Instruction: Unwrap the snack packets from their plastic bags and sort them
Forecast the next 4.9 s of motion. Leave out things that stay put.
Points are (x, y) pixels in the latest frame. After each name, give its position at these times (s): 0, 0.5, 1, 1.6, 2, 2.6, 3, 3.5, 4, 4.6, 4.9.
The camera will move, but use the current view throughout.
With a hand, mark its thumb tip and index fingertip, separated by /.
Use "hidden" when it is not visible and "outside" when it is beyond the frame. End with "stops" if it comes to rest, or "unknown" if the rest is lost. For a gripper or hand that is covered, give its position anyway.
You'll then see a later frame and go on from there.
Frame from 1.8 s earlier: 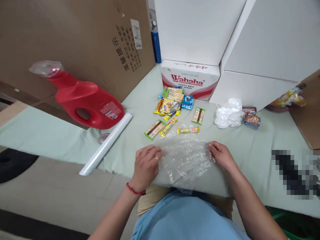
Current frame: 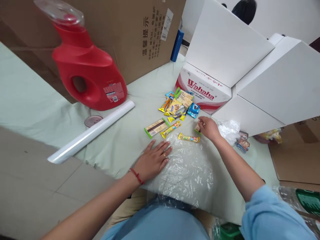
clear plastic wrap sheet: (186, 170) (186, 170) (186, 170) (186, 170) (186, 170) (186, 170) (186, 170) (186, 170) (186, 164) (184, 158) (182, 153)
pair of green-edged cracker packets: (184, 99) (182, 99) (183, 121) (183, 161) (185, 161) (192, 163) (184, 165) (186, 163) (186, 163) (187, 162) (185, 160)
right hand: (199, 122)/(197, 119) (185, 100)/(184, 95) unknown

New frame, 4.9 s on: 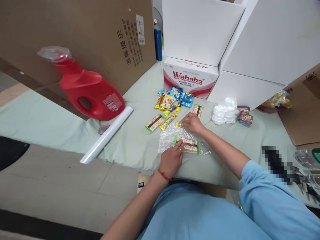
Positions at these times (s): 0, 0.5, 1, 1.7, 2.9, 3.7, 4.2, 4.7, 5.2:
clear plastic wrap sheet: (183, 140) (184, 143) (184, 145) (194, 144) (182, 145) (219, 137) (243, 127) stops
pair of green-edged cracker packets: (187, 145) (184, 143) (185, 146) (186, 144) (182, 145) (219, 136) (243, 127) stops
left hand: (181, 151)/(185, 144) (180, 152)/(185, 147) (156, 136)/(157, 136) (192, 155)/(191, 145) (160, 174)/(164, 171) (165, 156)/(168, 151) unknown
right hand: (182, 124)/(182, 123) (188, 151)/(182, 149) (184, 154)/(177, 152) (197, 156)/(190, 157) (166, 155)/(175, 143) (230, 136)/(226, 135) (250, 127)/(251, 131) (239, 121)/(235, 120) (227, 118)/(227, 120)

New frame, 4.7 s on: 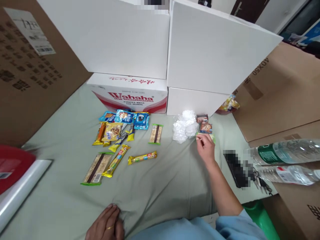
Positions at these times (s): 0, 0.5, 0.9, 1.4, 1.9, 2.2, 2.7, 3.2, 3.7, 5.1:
clear plastic wrap sheet: hidden (181, 138) (170, 175) (153, 184) (155, 177) (154, 184) (157, 185) (156, 179) (151, 184) (154, 195)
right hand: (198, 138)/(195, 137) (185, 141)/(187, 140) (172, 182)/(173, 182) (163, 181)/(162, 176) (170, 170)/(171, 169) (165, 179)/(165, 174) (168, 172)/(169, 171) (171, 172)/(171, 170) (163, 195)/(152, 195) (154, 190)/(154, 190)

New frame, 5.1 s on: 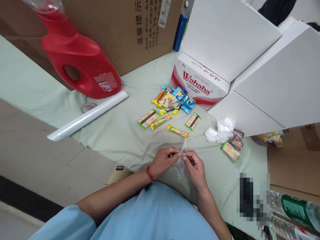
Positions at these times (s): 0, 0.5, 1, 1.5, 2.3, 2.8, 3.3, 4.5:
clear plastic wrap sheet: (182, 160) (185, 157) (181, 155) (181, 158) (168, 154) (167, 153) (176, 152) (165, 152)
left hand: (181, 154)/(182, 157) (172, 143)/(172, 148) (167, 141)/(164, 143) (158, 137)/(154, 140) (152, 131)/(150, 130) (162, 143)/(163, 148) (160, 139)/(158, 144) (140, 147)/(143, 159)
right hand: (184, 157)/(182, 157) (194, 154)/(193, 156) (202, 155)/(201, 156) (207, 157)/(207, 157) (185, 151)/(186, 156) (180, 151)/(181, 154) (212, 146)/(204, 148) (175, 153)/(175, 156)

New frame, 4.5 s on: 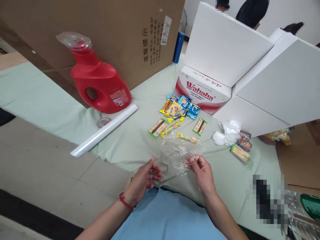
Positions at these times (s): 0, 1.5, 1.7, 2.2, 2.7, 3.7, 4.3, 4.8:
clear plastic wrap sheet: (178, 159) (187, 163) (184, 167) (187, 169) stops
green-edged cracker packet: (158, 127) (158, 127) (158, 127) (158, 127) (158, 127) (158, 127) (191, 109) (200, 121)
left hand: (157, 156)/(160, 167) (173, 158)/(177, 153) (172, 155)/(176, 145) (171, 158)/(176, 148) stops
right hand: (190, 158)/(190, 161) (200, 164)/(201, 168) (204, 169)/(204, 173) (209, 173)/(210, 178) (212, 155)/(212, 157) (176, 126)/(172, 126) (187, 113)/(192, 116) (194, 125)/(202, 125)

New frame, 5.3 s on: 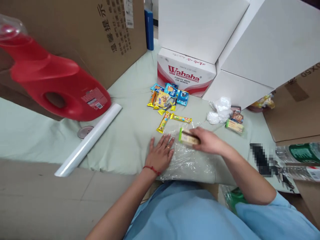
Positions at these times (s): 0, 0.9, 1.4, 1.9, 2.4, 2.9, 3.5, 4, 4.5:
green-edged cracker packet: (189, 137) (183, 144) (183, 144) (186, 142) (190, 144) (189, 144) (188, 145) (191, 145) (195, 143)
green-edged cracker packet: (189, 141) (184, 148) (183, 147) (186, 145) (190, 149) (189, 148) (188, 149) (191, 149) (195, 147)
left hand: (172, 149)/(175, 138) (172, 149)/(174, 139) (172, 149)/(175, 138) (172, 150)/(175, 138) (171, 149)/(174, 138) (155, 162)/(169, 153) (164, 162)/(163, 170) (164, 161)/(169, 152) (166, 153)/(168, 143)
right hand: (194, 143)/(189, 132) (192, 147)/(186, 142) (191, 148)/(186, 142) (193, 147)/(189, 141) (197, 152)/(194, 141) (208, 166)/(203, 166) (193, 152)/(191, 139) (194, 152)/(190, 141) (199, 149)/(195, 139)

